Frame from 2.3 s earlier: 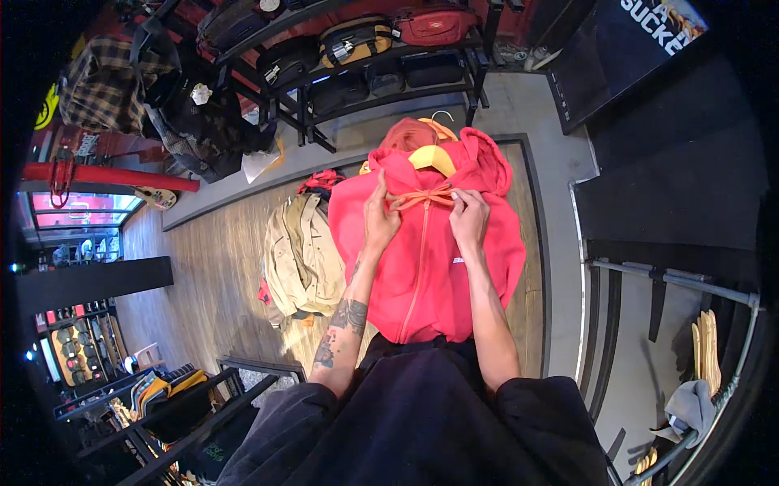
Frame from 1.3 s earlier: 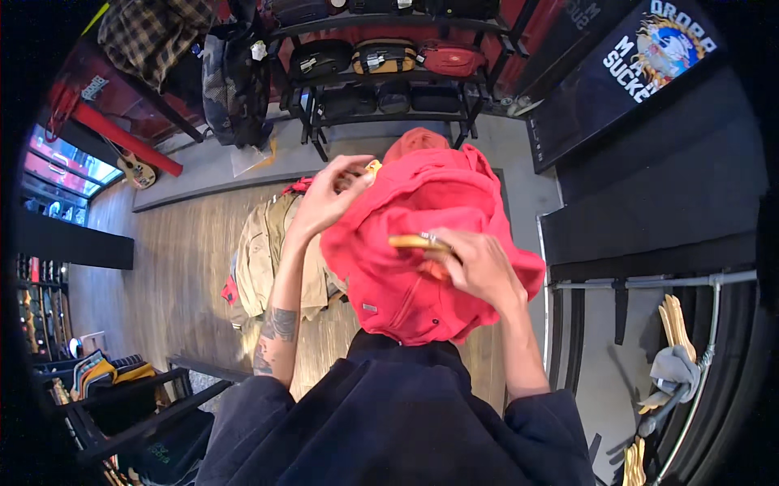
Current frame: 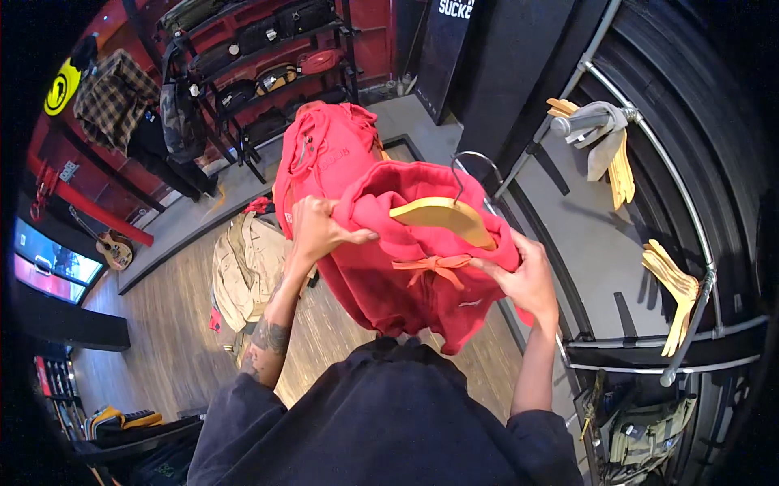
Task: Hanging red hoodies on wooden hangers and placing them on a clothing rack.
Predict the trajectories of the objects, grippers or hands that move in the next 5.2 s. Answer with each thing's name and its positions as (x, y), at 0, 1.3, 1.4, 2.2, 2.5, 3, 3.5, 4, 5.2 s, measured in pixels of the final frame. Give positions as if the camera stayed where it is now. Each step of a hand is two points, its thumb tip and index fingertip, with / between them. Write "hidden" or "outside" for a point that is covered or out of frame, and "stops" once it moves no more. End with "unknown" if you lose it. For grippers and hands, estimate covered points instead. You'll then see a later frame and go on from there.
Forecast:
red zip-up hoodie: (426, 267) (518, 196) (522, 186) (516, 215) (514, 214) (519, 204) (522, 214) (499, 204) (499, 204)
wooden hanger: (448, 214) (550, 150) stops
grey cloth: (602, 134) (602, 134) (602, 134) (602, 134) (602, 134) (602, 134) (602, 134) (602, 134) (601, 193)
left hand: (368, 231)/(338, 220) (480, 131)/(479, 116) (479, 141)/(477, 125) (528, 201)/(523, 188) (511, 206)/(510, 199) (493, 165)/(489, 154) (481, 134)/(488, 129) (467, 131)/(469, 118) (427, 238)/(418, 224)
right hand: (471, 272)/(490, 226) (560, 210)/(565, 208) (557, 212)/(559, 211) (564, 228)/(563, 231) (555, 226)/(560, 226) (554, 233)/(559, 230) (574, 244)/(577, 244) (628, 185)/(627, 185) (619, 157)/(621, 157)

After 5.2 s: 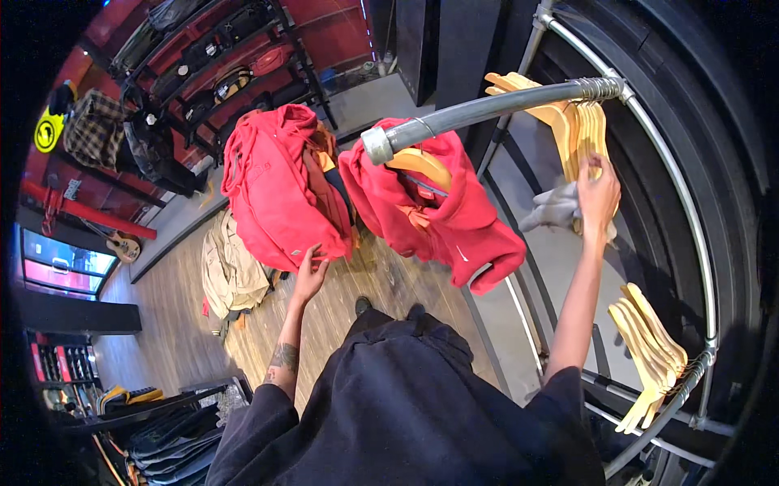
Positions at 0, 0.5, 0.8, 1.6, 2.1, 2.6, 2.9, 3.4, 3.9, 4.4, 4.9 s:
grey cloth: (557, 209) (553, 186) (559, 286) (379, 417) (351, 485) outside outside outside outside outside outside
wooden hanger: (587, 146) (589, 133) (603, 241) (334, 398) (297, 454) outside outside outside outside outside outside
left hand: (327, 260)/(320, 244) (320, 291)/(311, 275) (331, 296)/(323, 279) (336, 411)/(323, 382) (296, 464)/(314, 459) outside outside outside outside outside outside
right hand: (586, 158)/(592, 157) (591, 145)/(597, 147) (605, 271)/(609, 272) (359, 420)/(362, 415) (350, 484)/(349, 479) outside outside outside outside outside outside

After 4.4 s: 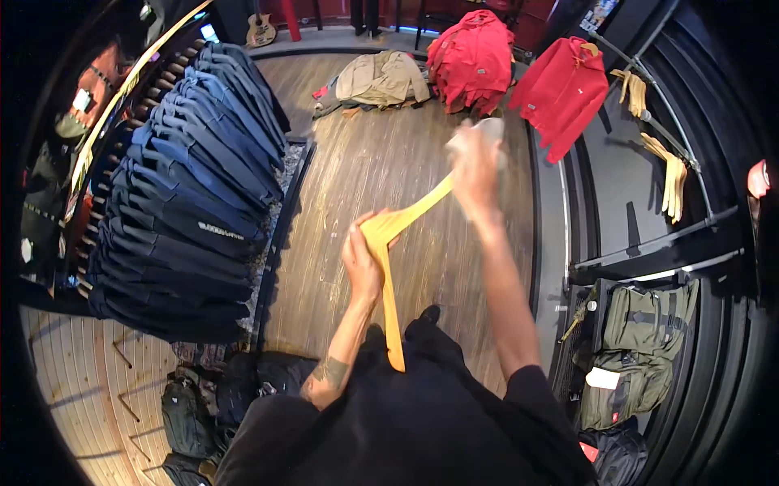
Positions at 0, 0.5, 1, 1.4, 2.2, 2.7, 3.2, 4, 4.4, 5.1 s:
grey cloth: (478, 140) (456, 243) (513, 164) (472, 78) (508, 61) (536, 87) (622, 71) (654, 152) stops
wooden hanger: (379, 232) (418, 134) (459, 113) (458, 63) (482, 25) (515, 30) (543, 36) (552, 49) (541, 30) (509, 18)
left hand: (355, 222)/(375, 211) (384, 130)/(402, 128) (447, 118)/(443, 125) (446, 72)/(450, 87) (471, 26)/(472, 38) (506, 31)/(502, 37) (532, 39)/(528, 43) (544, 55)/(537, 56) (533, 44)/(530, 48) (465, 25)/(456, 28)
right hand: (450, 157)/(448, 134) (466, 246)/(455, 207) (517, 151)/(502, 127) (491, 91)/(479, 68) (517, 59)/(513, 46) (561, 96)/(559, 88) (626, 53)/(630, 58) (658, 132)/(666, 139) (563, 57)/(570, 60) (512, 42)/(513, 48)

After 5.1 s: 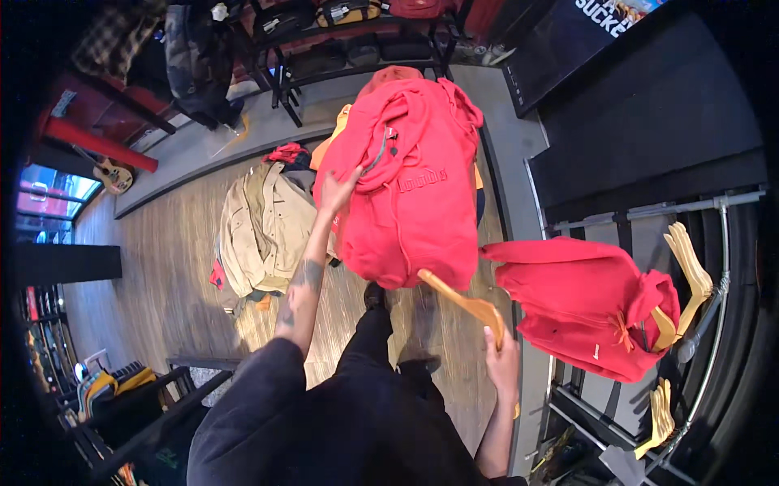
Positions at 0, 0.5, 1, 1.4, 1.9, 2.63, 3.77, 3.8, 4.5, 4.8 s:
wooden hanger: (489, 316) (509, 325) (493, 184) (442, 153) stops
red pullover hoodie: (408, 185) (409, 182) (328, 292) (376, 288) (433, 330) outside outside outside (401, 440) outside
left hand: (357, 169)/(340, 173) (343, 171)/(345, 164) (228, 290)/(254, 253) (302, 334)/(369, 287) (384, 428)/(477, 382) outside outside outside outside outside
right hand: (488, 330)/(490, 329) (502, 340)/(495, 342) (495, 201)/(490, 202) (457, 186)/(472, 168) (412, 435)/(419, 403) outside unknown

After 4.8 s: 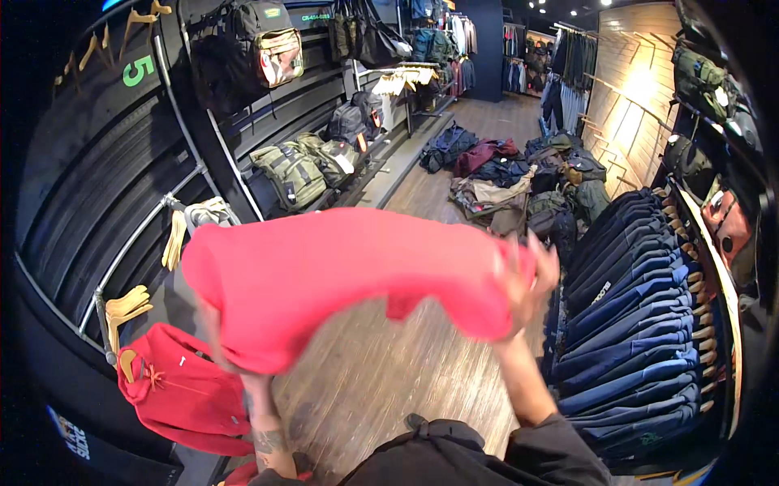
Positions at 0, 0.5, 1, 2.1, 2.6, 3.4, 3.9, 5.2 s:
red pullover hoodie: (341, 267) (389, 422) (379, 405) (341, 316) (354, 380) outside outside outside
left hand: (256, 327)/(247, 308) (333, 414)/(337, 409) (314, 404)/(307, 397) (240, 373)/(270, 364) (347, 404)/(349, 396) outside outside outside
right hand: (461, 288)/(461, 263) (451, 400)/(442, 398) (439, 396)/(421, 382) (420, 303)/(394, 300) (383, 350)/(363, 355) (248, 438)/(254, 445) outside outside

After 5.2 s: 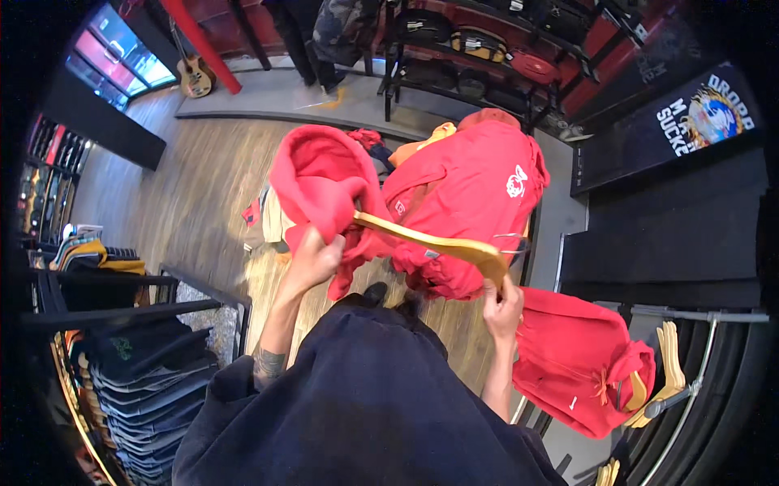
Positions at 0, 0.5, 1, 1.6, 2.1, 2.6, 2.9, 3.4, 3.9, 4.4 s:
wooden hanger: (489, 259) (466, 264) (501, 263) (460, 251) (411, 263) (399, 294) (387, 298) (347, 257) (363, 255) (431, 299)
red pullover hoodie: (329, 200) (431, 218) (409, 215) (402, 246) (404, 243) (389, 244) (376, 256) (386, 244) (410, 241) (426, 276)
left hand: (339, 233)/(347, 218) (419, 284)/(454, 255) (366, 238)/(402, 200) (443, 250)/(418, 205) (426, 249)/(403, 235) (390, 273)/(385, 253) (375, 284)/(372, 266) (318, 244)/(314, 222) (319, 233)/(321, 209) (380, 281)/(386, 254)
right hand: (483, 277)/(490, 277) (453, 277)/(457, 267) (494, 277)/(485, 284) (447, 265)/(436, 273) (408, 281)/(407, 279) (421, 266)/(413, 301) (395, 292)/(388, 292) (474, 276)/(457, 246) (512, 287)/(486, 258) (454, 313)/(473, 300)

